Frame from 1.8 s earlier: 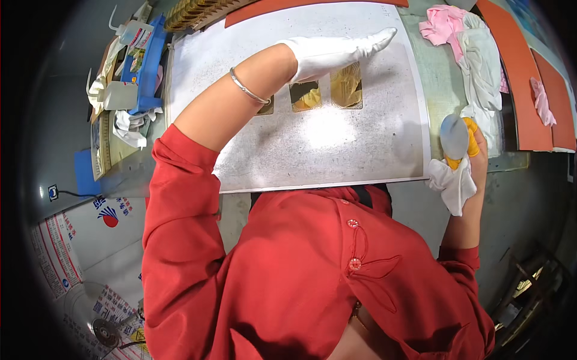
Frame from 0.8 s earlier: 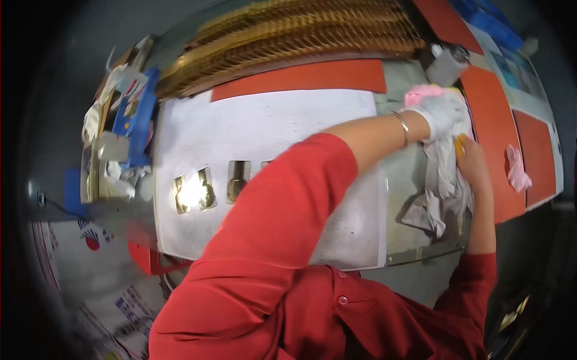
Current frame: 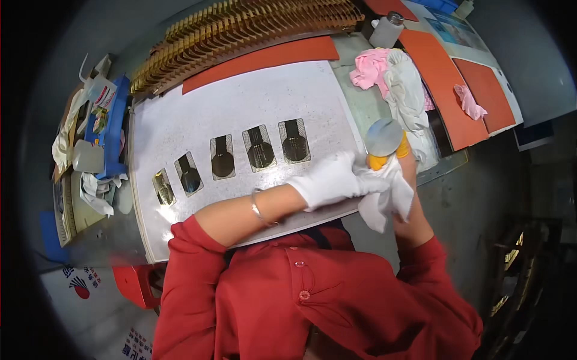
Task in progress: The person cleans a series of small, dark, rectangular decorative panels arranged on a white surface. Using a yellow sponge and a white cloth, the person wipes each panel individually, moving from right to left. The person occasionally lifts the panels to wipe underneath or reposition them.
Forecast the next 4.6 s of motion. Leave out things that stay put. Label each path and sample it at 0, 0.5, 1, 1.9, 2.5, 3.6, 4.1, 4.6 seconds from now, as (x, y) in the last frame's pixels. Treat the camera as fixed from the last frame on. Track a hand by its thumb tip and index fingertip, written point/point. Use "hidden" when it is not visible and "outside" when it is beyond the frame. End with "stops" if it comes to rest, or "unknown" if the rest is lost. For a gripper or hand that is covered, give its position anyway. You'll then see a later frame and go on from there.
round gray pad with white wiping cloth: (386, 171) (429, 188) (409, 138) (331, 156) (324, 151) (328, 183) (328, 194) (314, 186)
left hand: (375, 184)/(364, 169) (401, 130)/(415, 120) (399, 100)/(409, 97) (281, 163)/(266, 119) (288, 157)/(271, 115) (295, 170)/(279, 119) (290, 176)/(279, 118) (255, 173)/(236, 125)
right hand: (398, 130)/(382, 131) (451, 164)/(438, 160) (409, 125)/(409, 122) (302, 131)/(308, 121) (297, 120)/(301, 113) (297, 151)/(311, 147) (300, 166)/(314, 163) (287, 161)/(301, 154)

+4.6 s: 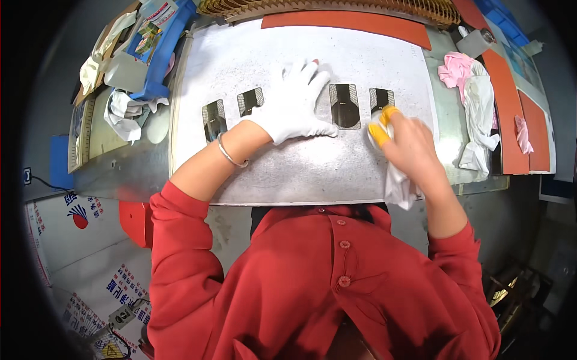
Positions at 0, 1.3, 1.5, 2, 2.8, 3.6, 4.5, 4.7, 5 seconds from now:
round gray pad with white wiping cloth: (392, 164) (364, 162) (365, 173) (357, 137) (335, 141) (332, 164) (292, 143) (292, 153) (299, 158)
left hand: (332, 131)/(327, 74) (338, 136)/(332, 80) (334, 143)/(333, 80) (287, 128)/(284, 77) (298, 120)/(297, 76) (276, 130)/(270, 66) (254, 131)/(240, 91) (250, 132)/(241, 86) (257, 154)/(240, 89)
right hand: (375, 130)/(388, 127) (348, 124)/(357, 121) (348, 136)/(359, 135) (322, 98)/(334, 92) (311, 103)/(319, 98) (306, 136)/(318, 131) (260, 108)/(265, 105) (254, 124)/(262, 121) (257, 128)/(267, 122)

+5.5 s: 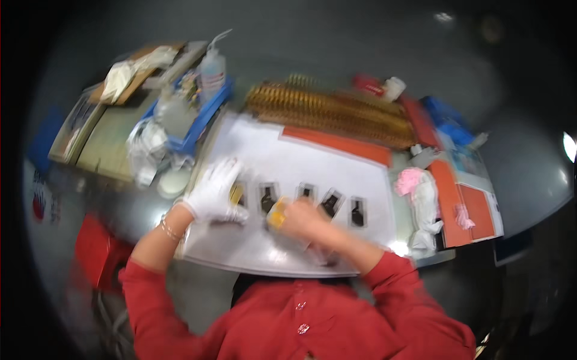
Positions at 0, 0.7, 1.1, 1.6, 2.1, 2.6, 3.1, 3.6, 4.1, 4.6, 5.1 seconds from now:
round gray pad with white wiping cloth: (307, 241) (266, 217) (263, 235) (268, 262) (408, 269) (402, 264) stops
dark gold rectangular panel: (331, 203) (331, 203) (331, 203) (331, 203) (331, 203) (331, 203) (331, 203) (330, 215) (331, 217) (336, 213) (336, 213)
dark gold rectangular panel: (306, 195) (306, 195) (306, 195) (306, 195) (306, 195) (306, 195) (306, 195) (306, 199) (307, 203) (308, 206) (309, 219)
left hand: (243, 220)/(240, 163) (234, 221)/(224, 180) (231, 222)/(229, 183) (221, 236)/(228, 182) (352, 239)/(363, 194) (361, 231)/(365, 220) (361, 237)/(371, 203) (321, 228)/(343, 201) (321, 228)/(335, 211) (306, 230)/(321, 186) (308, 227)/(318, 208)
right hand: (278, 220)/(283, 212) (239, 188)/(245, 185) (235, 206)/(240, 203) (235, 234)/(240, 232) (408, 246)/(402, 245) (407, 241)/(403, 241) (410, 244)/(406, 244) (409, 244)/(405, 244) (408, 244)/(404, 244) (410, 244)/(405, 243) (412, 243)/(408, 240)

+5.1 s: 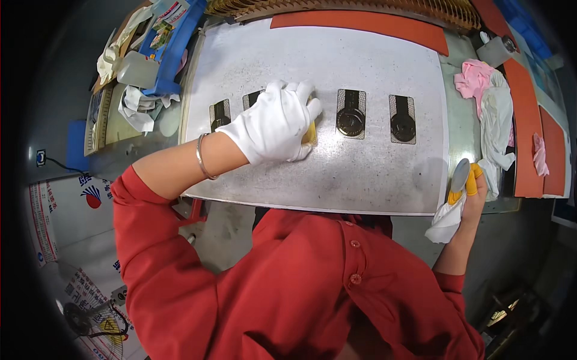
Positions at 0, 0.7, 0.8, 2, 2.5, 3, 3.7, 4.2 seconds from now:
round gray pad with white wiping cloth: (452, 204) (455, 201) (457, 202) (466, 199) (467, 196) (474, 193) (470, 195) (469, 196)
dark gold rectangular panel: (309, 126) (307, 109) stops
dark gold rectangular panel: (252, 102) (260, 120) (264, 121) (256, 113) stops
dark gold rectangular panel: (220, 116) (220, 116) (220, 116) (227, 126) (218, 128) stops
left hand: (306, 138)/(316, 111) (262, 135)/(274, 96) (261, 137)/(271, 106) (225, 147)/(229, 115) (211, 145)/(200, 100) (206, 111)/(223, 86) (204, 105)/(226, 93) (215, 97)/(232, 90)
right hand: (470, 171)/(465, 165) (473, 170)/(469, 164) (472, 170)/(468, 163) (479, 169)/(475, 161) (482, 170)/(480, 160) stops

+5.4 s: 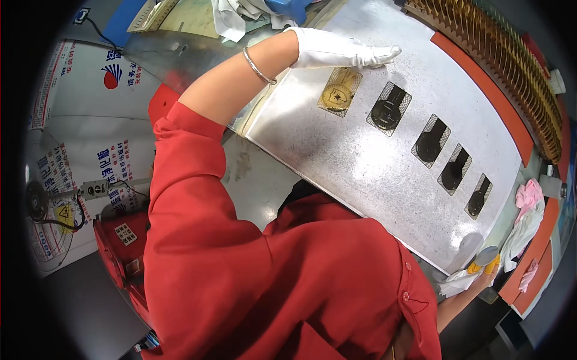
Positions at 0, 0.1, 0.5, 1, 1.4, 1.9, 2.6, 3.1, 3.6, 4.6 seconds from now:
left hand: (408, 57)/(391, 65) (404, 57)/(387, 64) (400, 51)/(388, 62) (431, 86)/(423, 81) (438, 87)/(431, 82) (458, 105)/(451, 97) (473, 124)/(467, 114) (485, 138)/(474, 128) (486, 146)/(478, 136) (525, 196)/(503, 155)

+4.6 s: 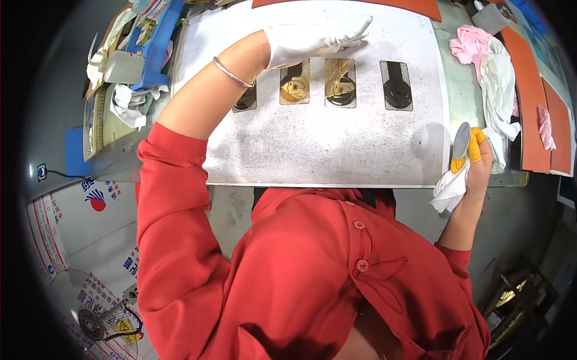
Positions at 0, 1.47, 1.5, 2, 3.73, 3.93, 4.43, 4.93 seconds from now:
round gray pad with white wiping cloth: (455, 169) (455, 170) (455, 170) (452, 170) (528, 40) (526, 40) (435, 111) (434, 106)
left hand: (387, 31)/(369, 27) (404, 42)/(408, 35) (405, 42)/(409, 35) (450, 65)/(439, 53) (412, 59)/(401, 42) (409, 84)/(400, 45) (392, 111)/(380, 55) (393, 107)/(375, 62)
right hand: (471, 136)/(465, 132) (470, 136)/(463, 131) (470, 136)/(463, 131) (466, 135)/(459, 130) (505, 10)/(506, 6) (505, 8)/(506, 5) (413, 72)/(413, 65) (413, 71)/(408, 63)

